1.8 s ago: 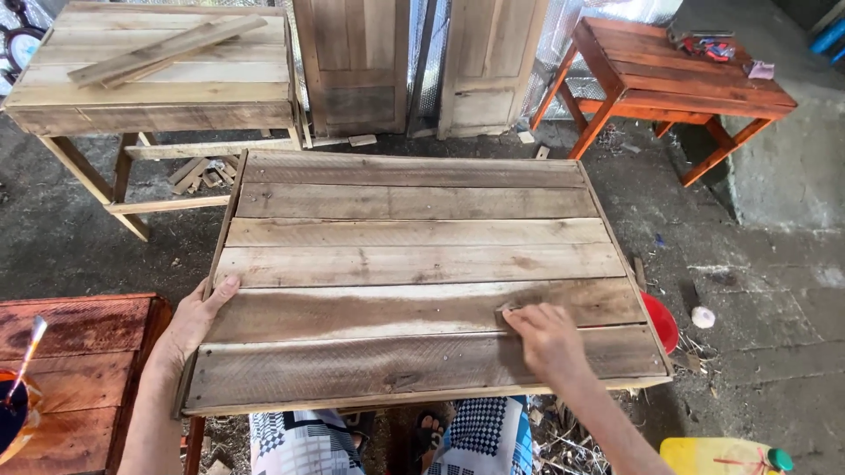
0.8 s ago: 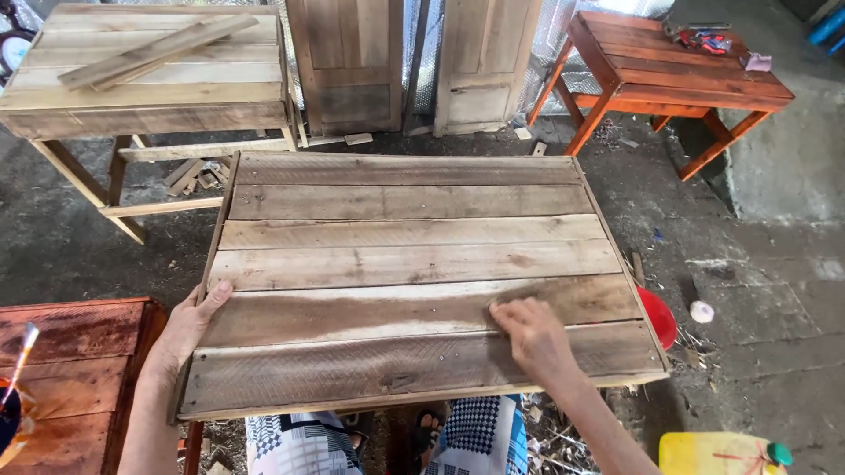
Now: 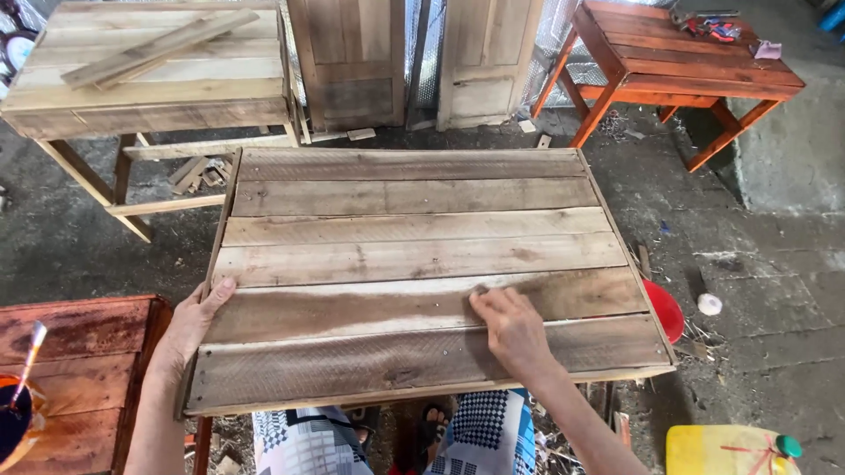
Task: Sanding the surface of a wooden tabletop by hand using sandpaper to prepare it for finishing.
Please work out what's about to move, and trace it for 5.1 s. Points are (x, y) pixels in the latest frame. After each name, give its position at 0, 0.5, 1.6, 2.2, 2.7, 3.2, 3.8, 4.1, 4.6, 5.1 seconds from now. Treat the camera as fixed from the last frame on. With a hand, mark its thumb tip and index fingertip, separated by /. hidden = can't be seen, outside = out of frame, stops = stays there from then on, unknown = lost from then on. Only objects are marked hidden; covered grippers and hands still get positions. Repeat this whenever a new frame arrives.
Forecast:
small brown sandpaper piece: (479, 292) hidden hidden hidden hidden hidden (498, 309) (484, 307) hidden hidden
right hand: (490, 316)/(470, 306) (529, 306)/(503, 297) (547, 310)/(517, 286) (588, 297)/(569, 276) (559, 305)/(523, 285) (570, 299)/(550, 287) (527, 318)/(501, 310) (489, 339)/(480, 312) (553, 313)/(512, 293) (592, 305)/(561, 273)

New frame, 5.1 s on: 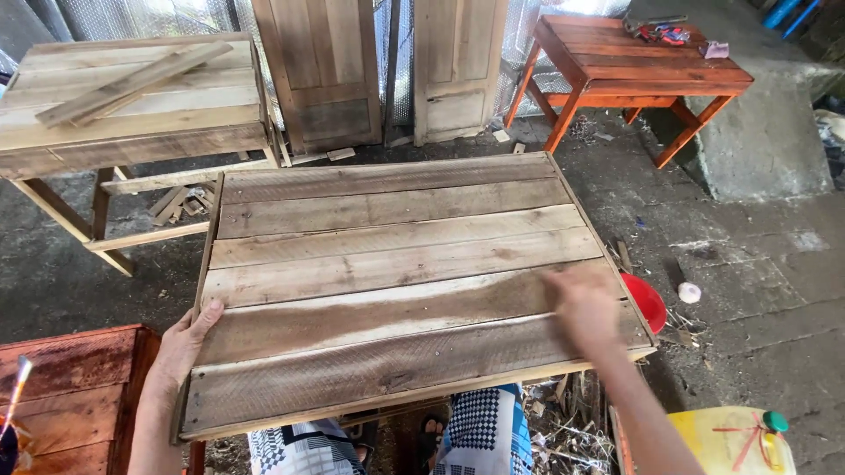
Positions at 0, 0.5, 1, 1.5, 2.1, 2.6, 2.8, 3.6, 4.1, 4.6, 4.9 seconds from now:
small brown sandpaper piece: hidden hidden hidden (471, 304) (578, 270) (514, 298) (484, 311) (492, 327) (599, 316) (645, 336) (621, 258)
right hand: (573, 298)/(542, 270) (556, 294)/(543, 279) (524, 311)/(502, 305) (487, 326)/(466, 311) (595, 283)/(576, 273) (580, 290)/(566, 277) (502, 320)/(479, 309) (512, 342)/(486, 321) (609, 336)/(594, 314) (671, 350)/(648, 334) (641, 272)/(617, 259)

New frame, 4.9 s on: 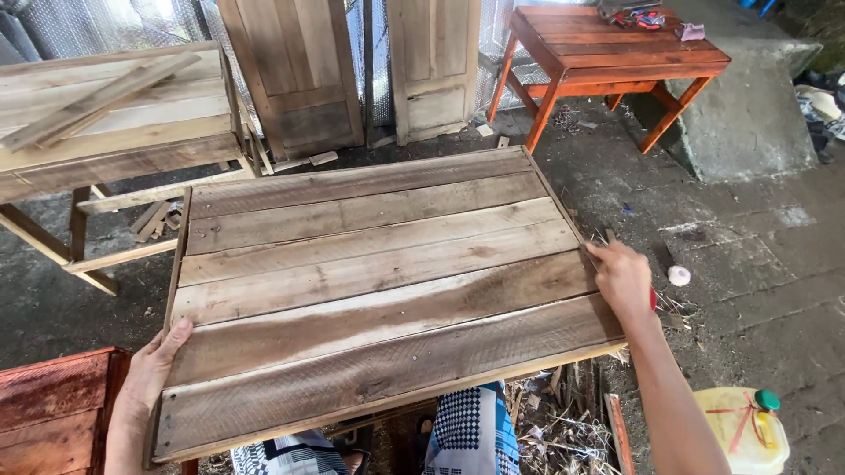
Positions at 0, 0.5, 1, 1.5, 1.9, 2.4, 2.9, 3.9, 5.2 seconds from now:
small brown sandpaper piece: (594, 245) (622, 334) hidden hidden hidden (457, 317) (532, 260) (505, 270) (426, 380)
left hand: (190, 323)/(184, 326) (189, 321)/(186, 324) (184, 325)/(169, 330) (183, 325)/(169, 329) (187, 327)/(181, 327) (187, 328)/(184, 329) (184, 325)/(180, 326) (184, 324)/(181, 324) (390, 430)/(393, 405)
right hand: (614, 258)/(591, 247) (648, 346)/(627, 331) (518, 300)/(480, 285) (553, 287)/(531, 263) (521, 292)/(502, 280) (487, 325)/(457, 322) (550, 269)/(534, 264) (506, 287)/(486, 281) (443, 391)/(430, 375)

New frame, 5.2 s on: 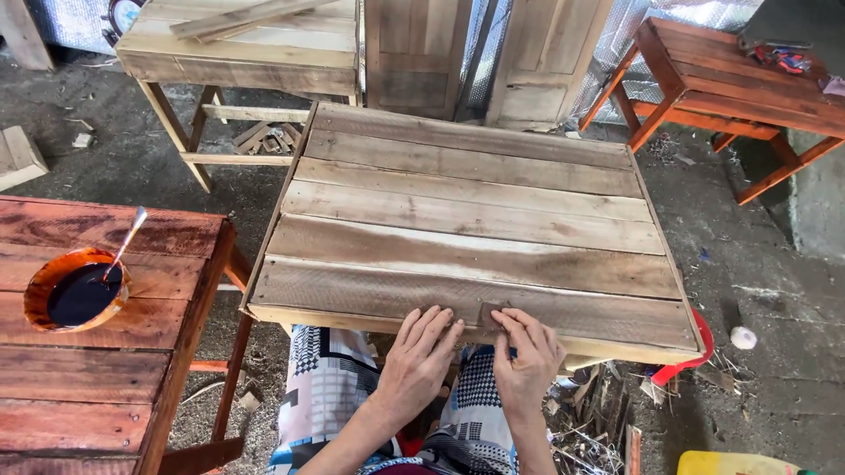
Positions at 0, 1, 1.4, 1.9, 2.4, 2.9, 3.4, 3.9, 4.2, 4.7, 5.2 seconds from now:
small brown sandpaper piece: (491, 315) (475, 322) (543, 325) (590, 328) (635, 331) (639, 329) (634, 317) (630, 305) (624, 300) (604, 272) (587, 247)
left hand: (450, 345)/(460, 323) (428, 333)/(429, 307) (433, 332)/(430, 305) (408, 318)/(430, 304) stops
right hand: (503, 331)/(497, 311) (481, 345)/(468, 329) (555, 347)/(539, 327) (665, 352)/(645, 331) (648, 340)/(637, 332) (656, 344)/(625, 331) (621, 317)/(602, 298) (634, 319)/(620, 322) (634, 304)/(613, 304) (573, 275)/(554, 283) (603, 277)/(582, 275)

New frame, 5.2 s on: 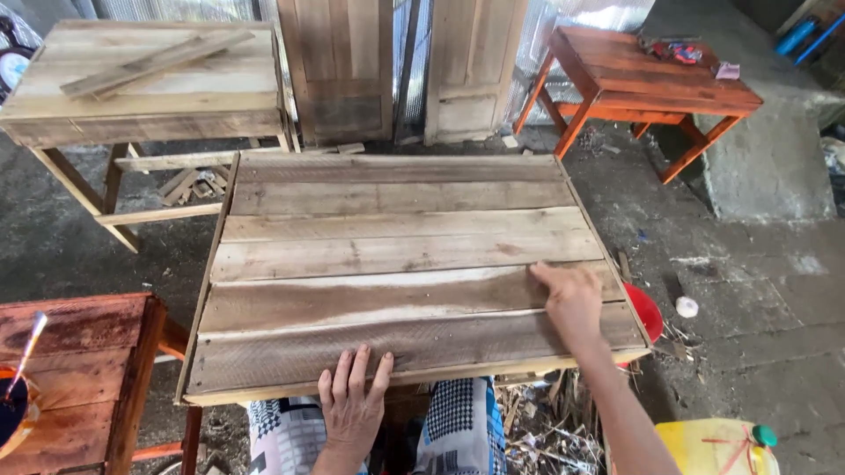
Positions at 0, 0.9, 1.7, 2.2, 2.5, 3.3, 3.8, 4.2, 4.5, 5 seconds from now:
small brown sandpaper piece: (535, 269) hidden (447, 315) hidden hidden hidden hidden hidden hidden hidden
left hand: (373, 376)/(389, 360) (371, 377)/(389, 361) (414, 367)/(395, 327) (350, 326)/(357, 303) (358, 339)/(387, 317) (361, 309)/(376, 290) (299, 311)/(314, 288) (295, 277)/(312, 261) (282, 325)/(305, 294) (194, 460)/(238, 430)
right hand: (554, 296)/(535, 297) (533, 307)/(513, 294) (450, 321)/(456, 299) (536, 307)/(535, 296) (521, 314)/(516, 303) (516, 313)/(513, 303) (524, 310)/(518, 302) stops

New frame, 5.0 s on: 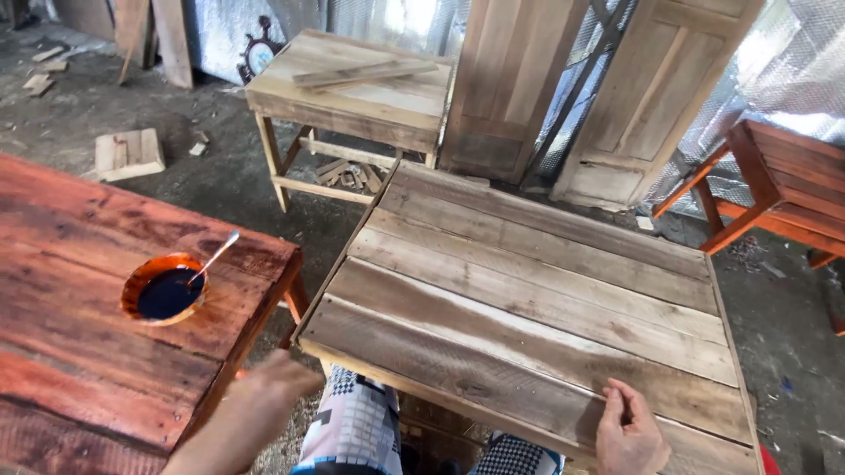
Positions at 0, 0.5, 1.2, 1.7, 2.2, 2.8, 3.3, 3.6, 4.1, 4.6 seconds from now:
orange bowl of dark stain: (165, 289) (165, 289) (165, 289) (271, 255) (553, 273) (657, 313) (642, 316) stops
metal spoon: (214, 259) (214, 259) (214, 259) (319, 245) (602, 293) (709, 344) (700, 348) (701, 343) (696, 356) (707, 358)
left hand: (281, 385)/(319, 377) (106, 363)/(87, 330) (207, 308)/(155, 234) (290, 296)/(268, 202) (550, 313)/(577, 228) (648, 359)/(689, 276) (488, 285)/(501, 236) (363, 292)/(358, 250) (360, 302)/(344, 264) (415, 301)/(413, 266)
right hand: (621, 391)/(614, 379) (619, 386)/(617, 377) (616, 390)/(610, 380) (618, 390)/(616, 382) (633, 401)/(639, 391) (643, 402)/(661, 388) (731, 358)/(733, 345) (718, 347)/(710, 343) (734, 373)/(754, 365) outside

